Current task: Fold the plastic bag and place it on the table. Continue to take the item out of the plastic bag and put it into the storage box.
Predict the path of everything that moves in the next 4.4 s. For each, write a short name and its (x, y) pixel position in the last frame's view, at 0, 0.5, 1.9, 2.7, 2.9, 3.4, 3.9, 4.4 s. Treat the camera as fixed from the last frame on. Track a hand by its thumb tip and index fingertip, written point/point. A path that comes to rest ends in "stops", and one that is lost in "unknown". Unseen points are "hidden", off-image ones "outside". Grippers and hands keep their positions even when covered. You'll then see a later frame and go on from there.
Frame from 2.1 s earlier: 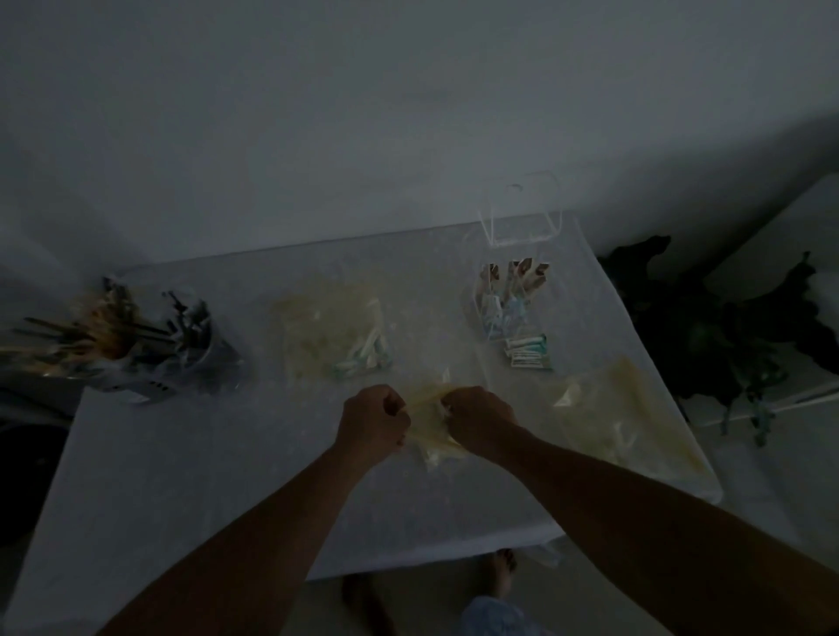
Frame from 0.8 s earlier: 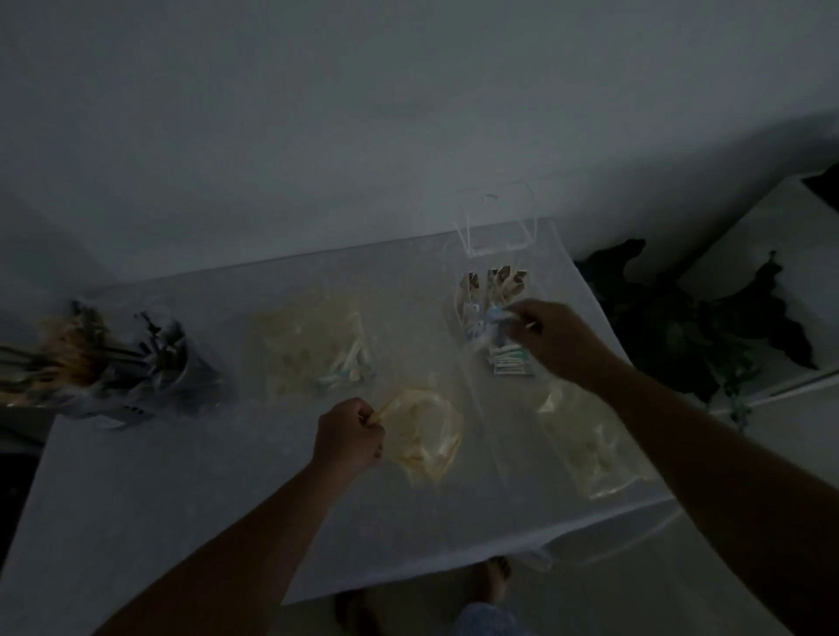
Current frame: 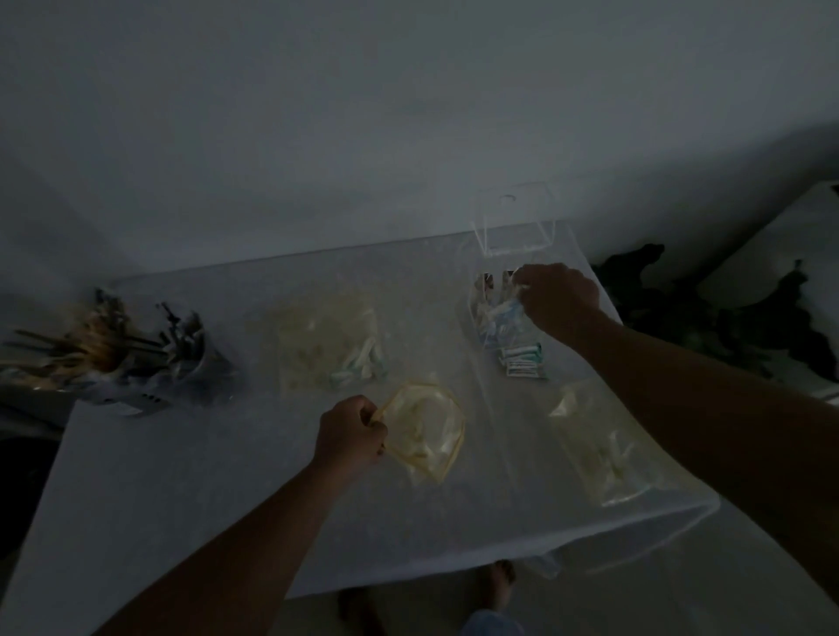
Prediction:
yellow zip plastic bag: (423, 430) (420, 422) (509, 446) (525, 438) (570, 438) (593, 446) (561, 430) (476, 467)
left hand: (374, 430)/(376, 431) (371, 425)/(374, 426) (453, 429)/(467, 417) (494, 512)/(475, 437) (487, 462)/(485, 438) (512, 488)/(504, 420) (483, 438)/(469, 403) (310, 361)/(276, 350)
right hand: (532, 286)/(524, 283) (519, 281)/(512, 289) (455, 476)/(474, 426) (545, 450)/(548, 467) (595, 445)/(597, 460) (567, 470)/(554, 442) (557, 412)/(557, 391) (376, 350)/(386, 341)

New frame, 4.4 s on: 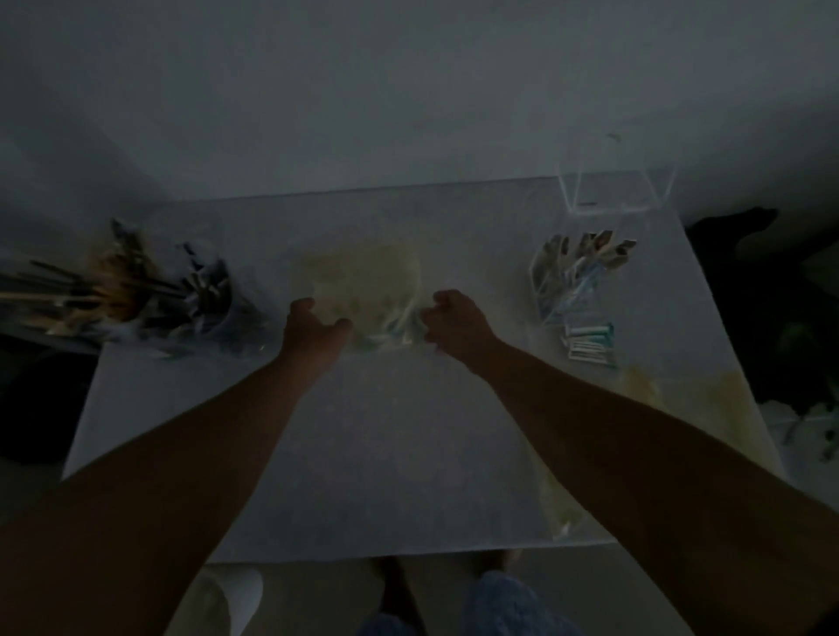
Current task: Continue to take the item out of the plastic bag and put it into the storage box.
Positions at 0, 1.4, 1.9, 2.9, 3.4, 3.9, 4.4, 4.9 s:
yellow zip plastic bag: (364, 291) (466, 378) (456, 379) (459, 371) (458, 383) (472, 373) stops
green and white sachets: hidden hidden hidden hidden hidden (582, 296) (612, 253) (601, 271)
left hand: (347, 319)/(310, 302) (484, 395)/(448, 326) (406, 399)/(391, 396) (426, 395)/(421, 394) (418, 404)/(415, 403) (423, 389)/(421, 388) (425, 387)/(425, 388) (420, 391)/(417, 389)
right hand: (421, 314)/(432, 304) (466, 336)/(455, 328) (485, 330)/(481, 310) (458, 368)/(437, 342) (444, 373)/(438, 362) (595, 283)/(593, 281) (621, 230)/(637, 234) (616, 259)/(636, 252)

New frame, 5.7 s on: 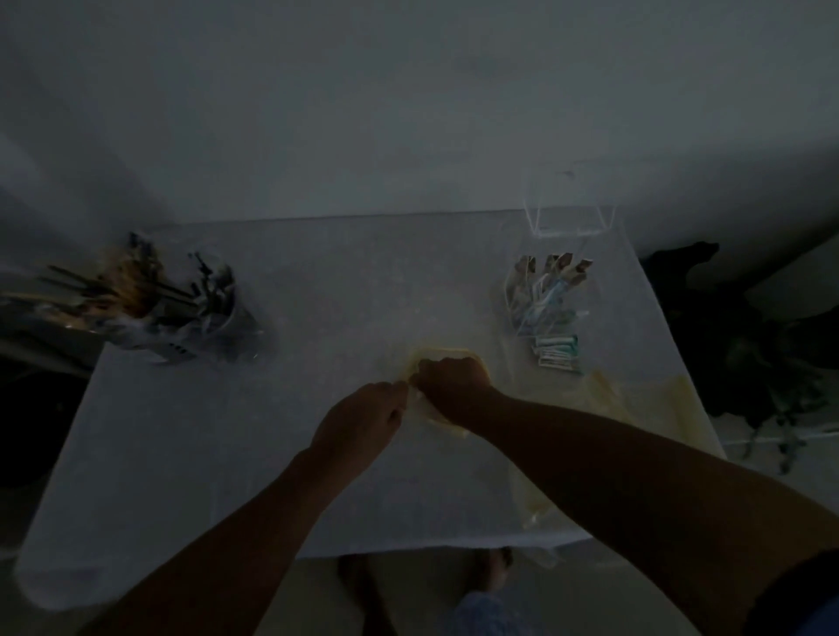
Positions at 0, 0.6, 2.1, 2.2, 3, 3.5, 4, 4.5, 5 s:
yellow zip plastic bag: (443, 387) (451, 375) (454, 393) (449, 395) (450, 383) (446, 380) (430, 394) (418, 387) (444, 394)
green and white sachets: hidden hidden hidden hidden (554, 312) (569, 277) hidden hidden hidden
left hand: (397, 409)/(398, 404) (409, 386)/(407, 383) (411, 396)/(411, 393) (407, 403)/(409, 398) (402, 393)/(400, 391) (403, 393)/(402, 390) (389, 404)/(388, 401) (393, 409)/(397, 393) (411, 406)/(410, 403)
right hand: (424, 381)/(418, 379) (544, 300)/(547, 303) (431, 383)/(446, 374) (424, 392)/(440, 381) (564, 319)/(564, 324) (576, 281)/(590, 267) (428, 385)/(432, 377) (420, 397)/(422, 381) (625, 261)/(620, 260)

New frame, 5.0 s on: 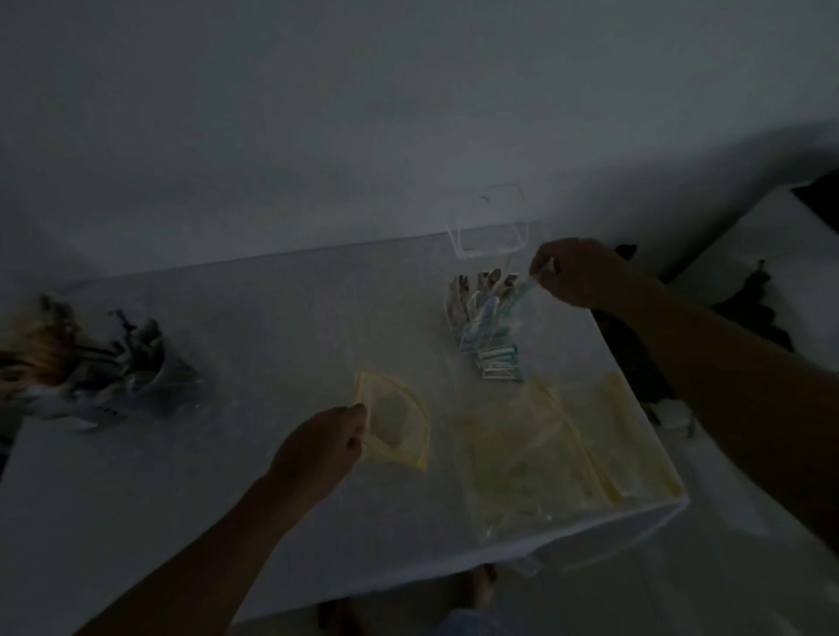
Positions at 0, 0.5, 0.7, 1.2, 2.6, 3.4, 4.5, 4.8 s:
yellow zip plastic bag: (392, 420) (393, 419) (397, 412) (402, 445) (443, 479) (436, 475) stops
bunch of green and white sachets: (498, 363) (498, 363) (498, 363) (498, 363) (498, 363) (489, 360) (488, 287) (488, 287)
green and white sachets: (522, 291) (501, 294) hidden hidden hidden hidden hidden hidden
left hand: (356, 437)/(353, 435) (351, 439)/(348, 438) (360, 431)/(349, 421) (393, 446)/(368, 402) (415, 496)/(406, 455) (341, 431)/(315, 398) stops
right hand: (539, 273)/(535, 272) (513, 286)/(505, 277) (426, 394)/(450, 344) (421, 448)/(422, 438) (477, 426)/(485, 417) (499, 377)/(497, 369) (522, 288)/(519, 282) (489, 355)/(478, 342)

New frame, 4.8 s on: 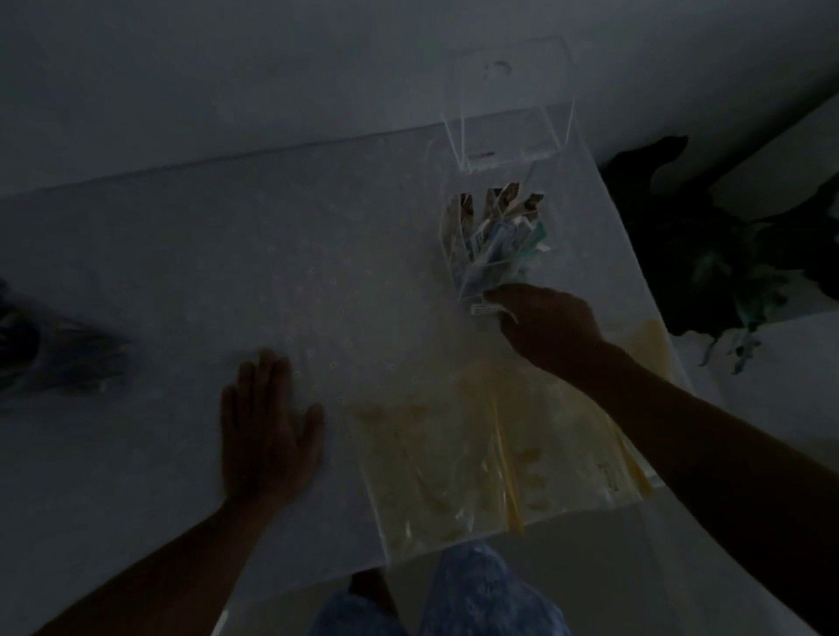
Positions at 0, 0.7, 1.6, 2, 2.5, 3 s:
clear storage box lid: (507, 105) (507, 105) (507, 105) (505, 108) (510, 168) (507, 228)
small green and white sachets: (490, 309) (549, 219) (514, 237) (514, 237) hidden hidden
right hand: (502, 307)/(487, 287) (549, 223)/(552, 204) (451, 8)/outside (433, 37)/(503, 76) (480, 194)/(539, 98) (467, 261)/(522, 204)

